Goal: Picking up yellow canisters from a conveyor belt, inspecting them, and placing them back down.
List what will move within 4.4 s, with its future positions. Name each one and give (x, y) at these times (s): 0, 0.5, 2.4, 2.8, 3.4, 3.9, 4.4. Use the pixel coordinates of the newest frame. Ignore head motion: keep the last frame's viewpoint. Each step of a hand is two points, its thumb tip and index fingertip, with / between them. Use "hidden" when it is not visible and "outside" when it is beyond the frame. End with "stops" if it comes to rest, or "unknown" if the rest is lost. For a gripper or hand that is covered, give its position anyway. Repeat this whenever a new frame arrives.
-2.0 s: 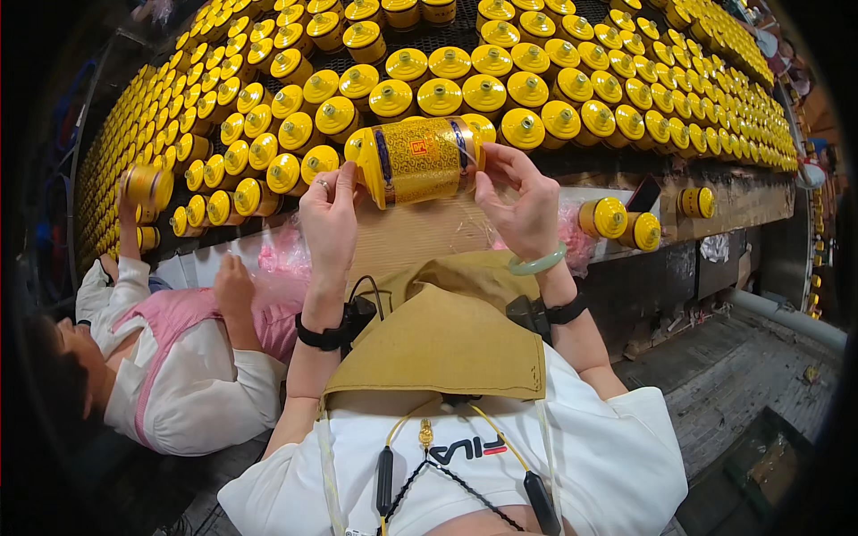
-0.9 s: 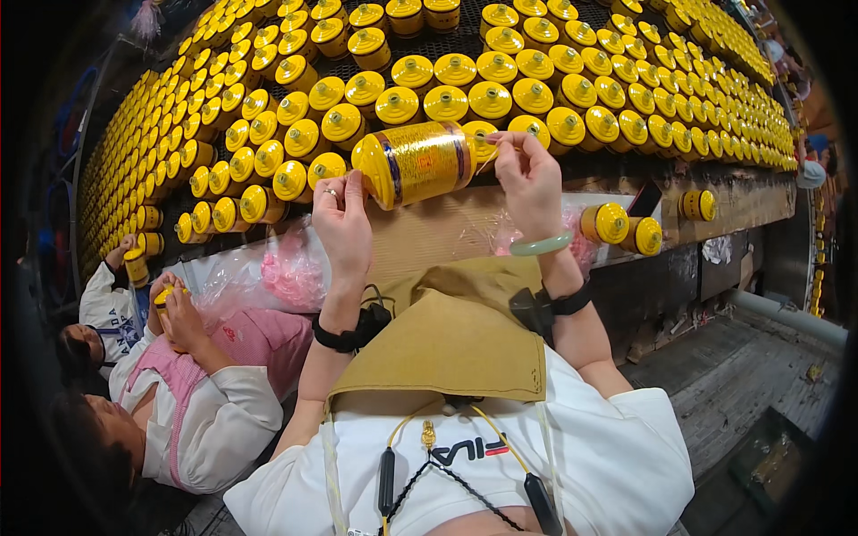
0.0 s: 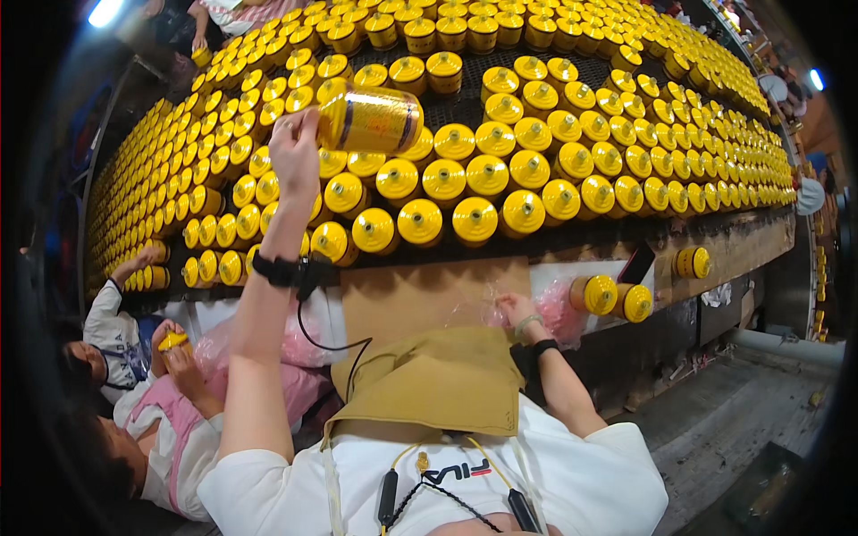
yellow canister: (371, 121) (456, 101) (372, 115) stops
yellow canister: hidden hidden (388, 290) (383, 308) (381, 308) (370, 284) (380, 262)
left hand: (315, 111)/(317, 115) (454, 93)/(447, 94) (343, 236)/(359, 237) (343, 260)/(358, 262) (343, 265)/(356, 259) (325, 255)/(334, 251) (322, 252)/(331, 260)
right hand: (504, 300)/(502, 300) (520, 303)/(519, 289) (429, 281)/(422, 252) (398, 315)/(392, 289) (399, 308)/(397, 295) (409, 308)/(405, 299) (389, 304)/(383, 293)

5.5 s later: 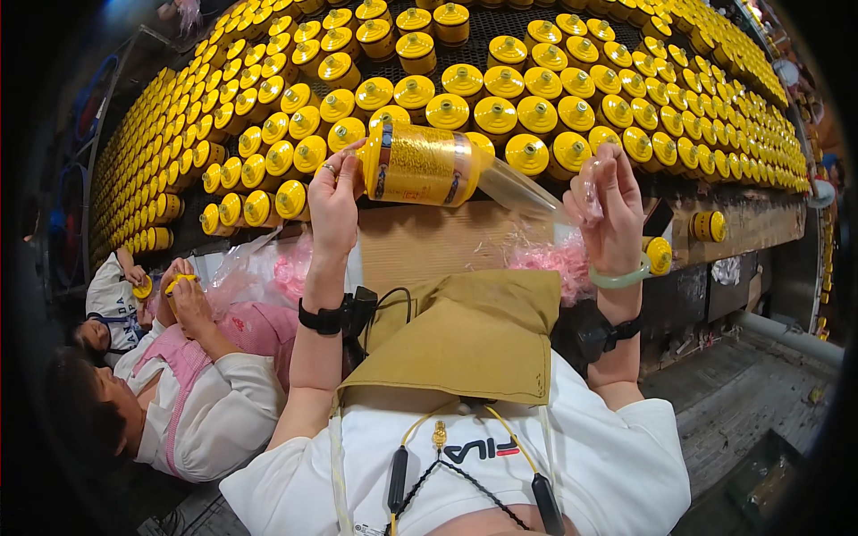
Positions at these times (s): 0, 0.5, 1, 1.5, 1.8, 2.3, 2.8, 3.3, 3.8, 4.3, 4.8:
yellow canister: (420, 165) (392, 144) (378, 131) (389, 143) (377, 131) (367, 135) (375, 162) (362, 171) (381, 179) stops
clear plastic film: (530, 196) (508, 209) (467, 233) (470, 250) (492, 225) (526, 177) (678, 170) (574, 224) (555, 249) hidden hidden
left hand: (353, 157)/(366, 145) (330, 165)/(341, 158) (319, 165)/(326, 156) (330, 172)/(340, 161) (346, 179)/(360, 170) (335, 185)/(347, 174) (320, 189)/(333, 181) (304, 190)/(316, 188) (318, 191)/(331, 190) (321, 188)/(334, 186) (312, 191)/(323, 188)
right hand: (620, 160)/(604, 158) (593, 192)/(584, 195) (505, 254)/(502, 264) (563, 288)/(548, 274) (598, 301)/(587, 277) (681, 275)/(683, 252) (724, 181)/(731, 172) (565, 245)/(564, 242) (546, 260)/(550, 258) (551, 232)/(562, 221) (553, 253)/(548, 259)

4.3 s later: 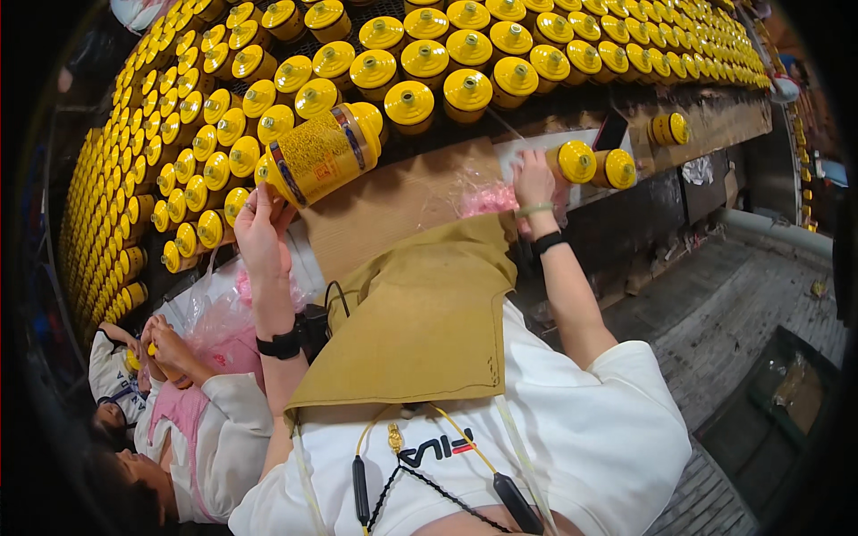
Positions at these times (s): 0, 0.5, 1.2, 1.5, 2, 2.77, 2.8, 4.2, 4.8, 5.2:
yellow canister: (320, 154) (315, 157) (327, 159) (352, 166) (336, 184) (348, 157) (347, 156) (248, 112) outside outside
left hand: (259, 187)/(273, 180) (251, 193)/(263, 186) (264, 178)/(280, 174) (278, 169)/(296, 171) (275, 178)/(288, 181) (282, 153)/(297, 142) (282, 150)/(299, 141) (237, 163)/(247, 153) outside outside
right hand: (514, 164)/(522, 151) (520, 185)/(517, 192) (544, 219)/(548, 217) (482, 164)/(490, 127) (400, 176)/(386, 145) (471, 84)/(466, 89) (481, 89)/(475, 94) (494, 198)/(495, 192) (522, 199)/(532, 200) (505, 155)/(508, 153)

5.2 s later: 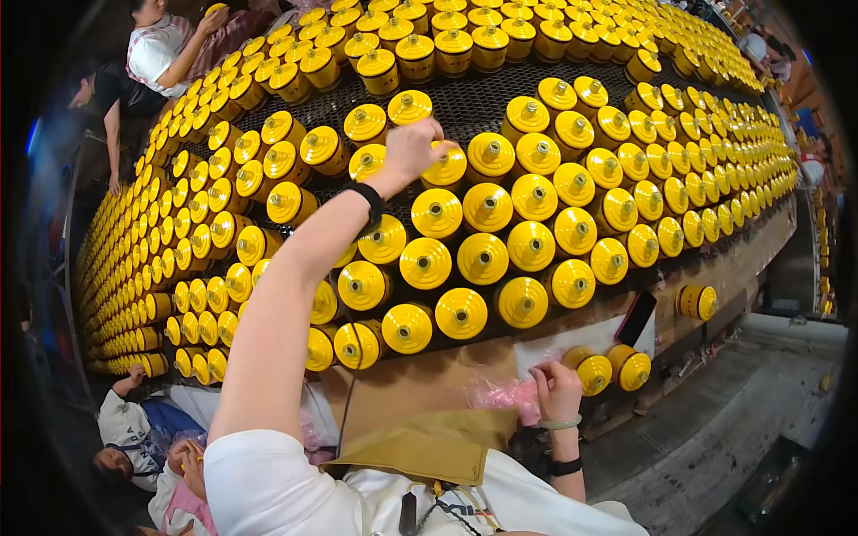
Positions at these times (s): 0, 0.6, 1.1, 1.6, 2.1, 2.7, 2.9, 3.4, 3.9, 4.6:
yellow canister: (410, 110) (398, 102) (363, 399) (363, 489) (359, 501) (331, 432) (316, 426) (333, 459) (303, 414) (411, 96)
clear plastic film: hidden hidden hidden hidden (345, 505) (349, 489) (353, 476) (396, 381) (431, 452) (485, 394)
left hand: (446, 141)/(433, 138) (365, 90)/(368, 87) (304, 353)/(316, 351) (303, 445)/(313, 446) (290, 451)/(305, 441) (259, 406)/(271, 400) (242, 399)/(258, 395) (253, 414)/(270, 405) (237, 380)/(249, 376) (401, 79)/(397, 77)
right hand: (538, 372)/(542, 370) (497, 323)/(499, 320) (372, 421)/(356, 397) (378, 504)/(373, 492) (380, 502)/(379, 509) (389, 492)/(377, 498) (399, 489)/(382, 489) (398, 396)/(391, 373) (472, 452)/(468, 426) (491, 398)/(492, 390)

